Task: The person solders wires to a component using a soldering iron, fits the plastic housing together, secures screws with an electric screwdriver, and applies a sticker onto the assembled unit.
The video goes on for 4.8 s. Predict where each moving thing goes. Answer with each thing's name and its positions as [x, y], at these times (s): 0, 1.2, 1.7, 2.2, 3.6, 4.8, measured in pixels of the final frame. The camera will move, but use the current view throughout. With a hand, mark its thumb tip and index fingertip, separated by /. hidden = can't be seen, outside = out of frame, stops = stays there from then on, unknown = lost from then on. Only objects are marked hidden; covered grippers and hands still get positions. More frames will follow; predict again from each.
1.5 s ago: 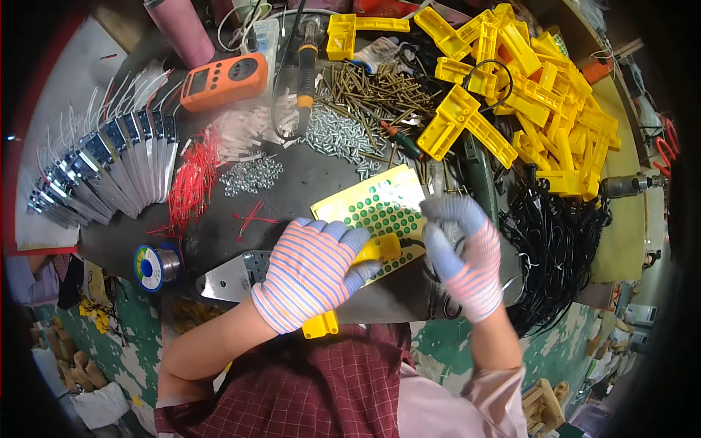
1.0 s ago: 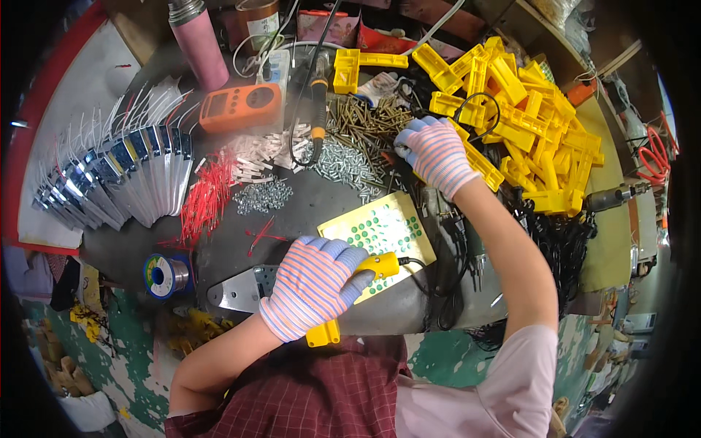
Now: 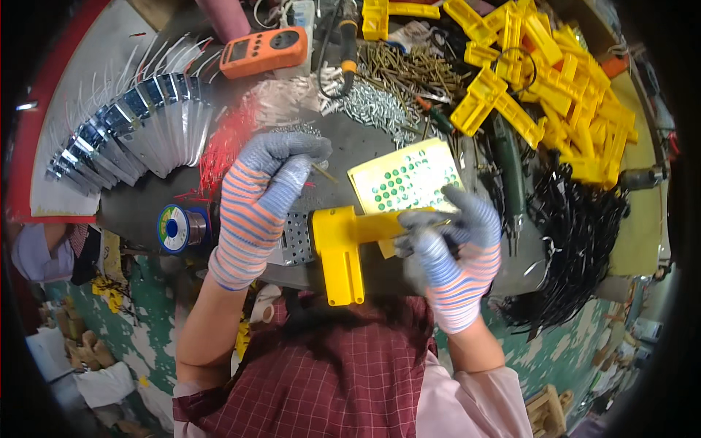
yellow corded tool with metal blade: [337, 230] [339, 246] [339, 241] [348, 237] stops
dark green electric screwdriver: [506, 164] [506, 164] [506, 164] [503, 153] [513, 197] [512, 281]
left hand: [300, 162]/[314, 147] [377, 225]/[382, 214] [368, 233]/[360, 218] [386, 247]/[394, 210] [390, 245]/[388, 210] [392, 241]/[392, 211]
right hand: [418, 240]/[442, 194] [367, 257]/[375, 252] [362, 266]/[368, 252] [502, 173]/[521, 151] [470, 204]/[450, 170] [448, 263]/[443, 225]

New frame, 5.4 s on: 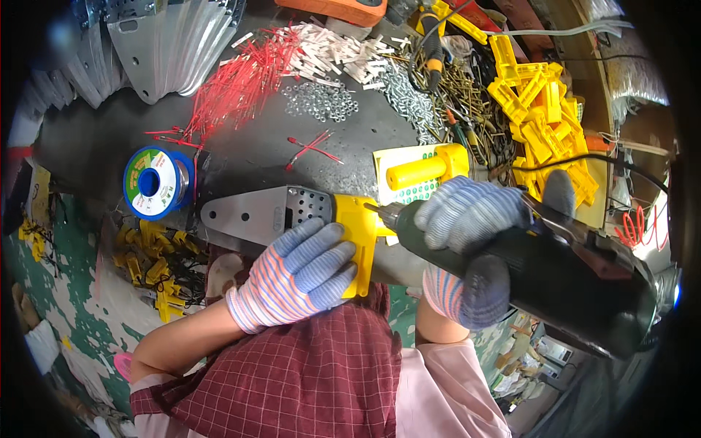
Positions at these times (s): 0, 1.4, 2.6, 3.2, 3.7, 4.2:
yellow corded tool with metal blade: [353, 219] [370, 193] [370, 181] [366, 234] [358, 235] [364, 237]
dark green electric screwdriver: [531, 268] [488, 345] [423, 388] [495, 263] [480, 227] [477, 223]
left hand: [340, 288]/[348, 270] [332, 212]/[365, 178] [335, 203]/[345, 140] [328, 253]/[343, 201] [320, 258]/[337, 209] [327, 260]/[344, 211]
right hand: [551, 253]/[455, 267] [440, 316]/[485, 248] [362, 319]/[395, 271] [547, 238]/[526, 204] [526, 222]/[507, 194] [517, 210]/[502, 207]

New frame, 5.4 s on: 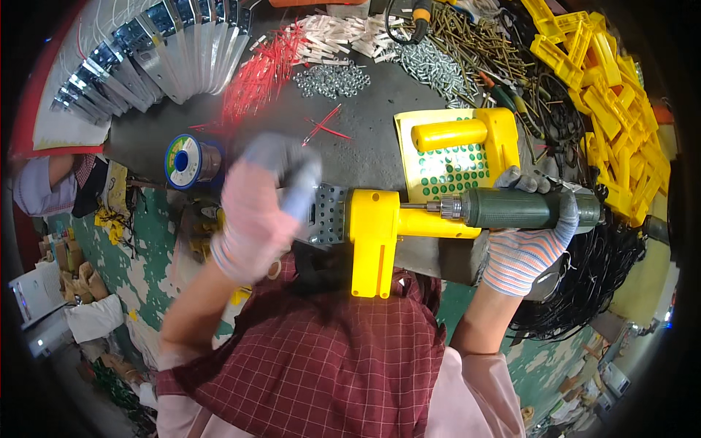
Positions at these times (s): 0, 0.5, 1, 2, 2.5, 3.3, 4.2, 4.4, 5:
left hand: [307, 169]/[307, 158] [336, 209]/[328, 205] [339, 211]/[332, 205] [335, 207]/[330, 195] [336, 213]/[329, 200] [335, 211]/[332, 197] stops
right hand: [571, 199]/[552, 183] [574, 202]/[555, 185] [572, 214]/[559, 185] [577, 217]/[555, 207] [574, 214]/[552, 204] [571, 216]/[556, 205] [573, 216]/[551, 206] [571, 218]/[555, 200] [572, 217]/[552, 208]

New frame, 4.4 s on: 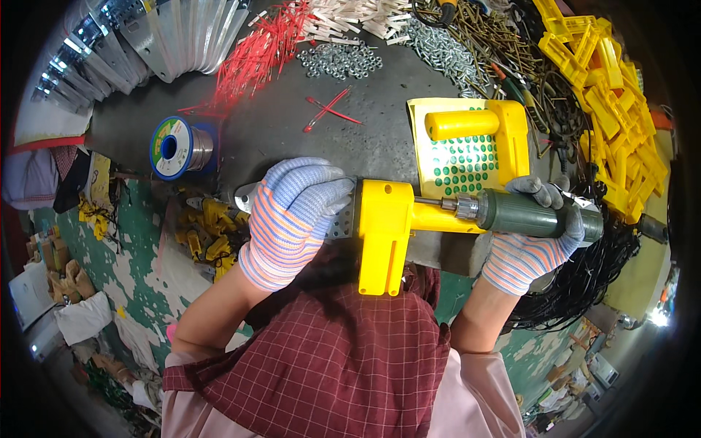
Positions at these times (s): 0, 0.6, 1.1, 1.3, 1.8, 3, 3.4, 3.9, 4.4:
left hand: [336, 204]/[347, 189] [339, 203]/[346, 186] [336, 200]/[343, 185] [338, 198]/[343, 185] [287, 101]/[289, 88] [325, 195]/[314, 184] [338, 201]/[331, 191] [335, 206]/[337, 191] [341, 201]/[345, 186]
right hand: [580, 214]/[564, 195] [580, 213]/[561, 203] [580, 211]/[558, 199] [579, 212]/[557, 207] [577, 211]/[560, 178] [577, 207]/[558, 186] [579, 210]/[559, 184] [575, 218]/[564, 190] [581, 220]/[569, 196]

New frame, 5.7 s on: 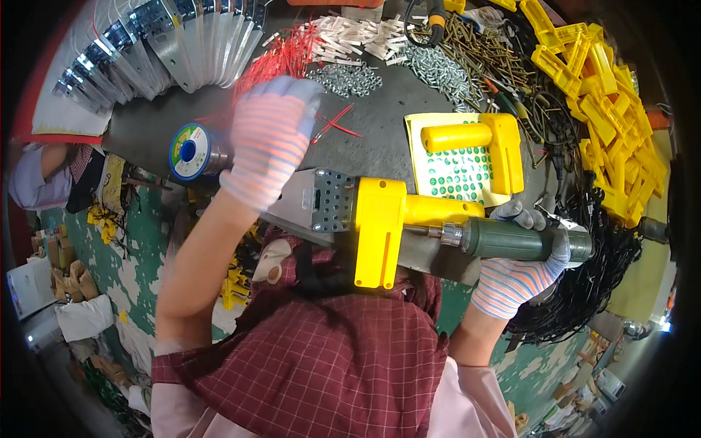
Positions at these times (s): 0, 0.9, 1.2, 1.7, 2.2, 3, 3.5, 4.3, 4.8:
dark green electric screwdriver: [513, 240] [512, 236] [512, 237] [511, 241] [513, 239] [512, 237] [511, 238] [510, 241] [564, 256]
left hand: [314, 104]/[316, 92] [333, 225]/[327, 219] [340, 229]/[332, 223] [340, 228]/[335, 218] [333, 226]/[340, 214] [338, 225]/[330, 213] [336, 228]/[332, 217] [331, 227]/[340, 217] [329, 235]/[337, 190]
right hand: [565, 234]/[549, 201] [570, 231]/[550, 195] [569, 232]/[552, 197] [568, 238]/[553, 215] [569, 235]/[553, 203] [570, 236]/[554, 194] [568, 236]/[554, 198] [564, 239]/[555, 206] [609, 238]/[590, 210]

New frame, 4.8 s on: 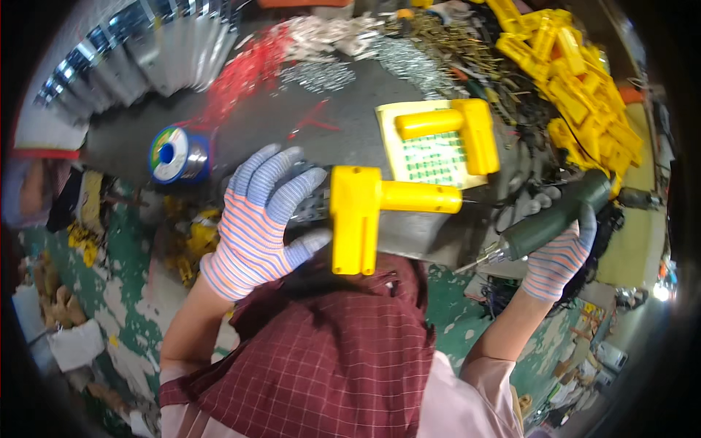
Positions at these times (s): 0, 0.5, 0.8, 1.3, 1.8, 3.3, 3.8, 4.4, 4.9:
yellow corded tool with metal blade: [356, 194] [272, 192] [298, 178] [342, 245] [323, 195] [323, 196] [308, 199] [303, 199] [313, 199]
dark green electric screwdriver: [545, 224] [561, 173] [552, 192] stops
yellow plastic housing half: [462, 123] [462, 123] [462, 123] [462, 123] [462, 123] [462, 123] [466, 122] [509, 90] [509, 90]
yellow sheet of green stickers: [429, 149] [429, 149] [429, 149] [429, 149] [429, 149] [429, 149] [429, 149] [429, 149] [452, 141]
left hand: [312, 230]/[317, 183] [273, 224]/[243, 168] [297, 214]/[265, 155] [343, 276]/[352, 235] [256, 228]/[230, 178] [250, 195]/[252, 163] [409, 238]/[421, 204] [404, 238]/[411, 201] [432, 235]/[441, 175]
right hand: [587, 204]/[565, 180] [525, 186]/[560, 166] [501, 171]/[529, 149] [449, 15]/[445, 14] outside outside [471, 152]/[493, 123] [485, 147]/[496, 133] [487, 157]/[491, 127]

